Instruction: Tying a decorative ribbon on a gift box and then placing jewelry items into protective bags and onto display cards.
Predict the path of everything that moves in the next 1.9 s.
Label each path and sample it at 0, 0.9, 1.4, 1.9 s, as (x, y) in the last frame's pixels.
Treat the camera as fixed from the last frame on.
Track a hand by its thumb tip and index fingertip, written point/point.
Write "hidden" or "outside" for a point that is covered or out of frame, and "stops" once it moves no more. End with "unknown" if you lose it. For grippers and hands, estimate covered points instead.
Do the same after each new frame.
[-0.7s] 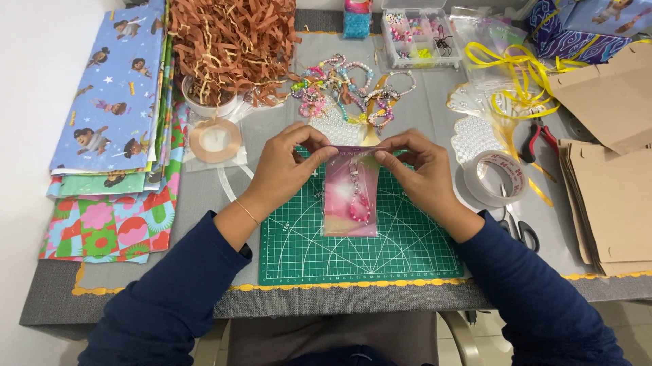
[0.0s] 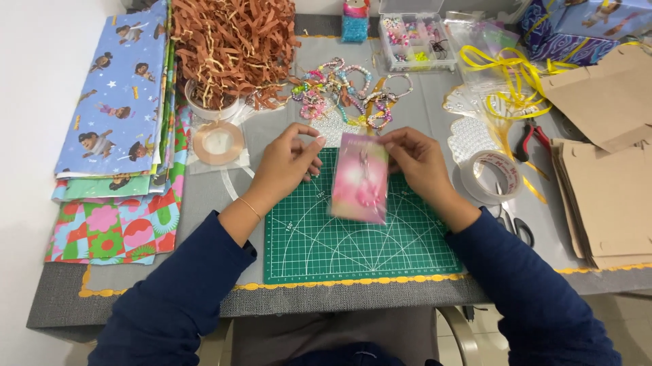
pink jewelry card in clear bag: (361, 179) (336, 113) (346, 112) (346, 112)
flat brown cardboard box blank: (607, 100) (607, 100) (635, 103) outside
left hand: (324, 143)/(318, 137) (339, 171)/(335, 140) (335, 170)/(342, 132) (333, 167)/(339, 139)
right hand: (386, 145)/(379, 139) (363, 131)/(359, 113) (559, 127)/(578, 109) outside

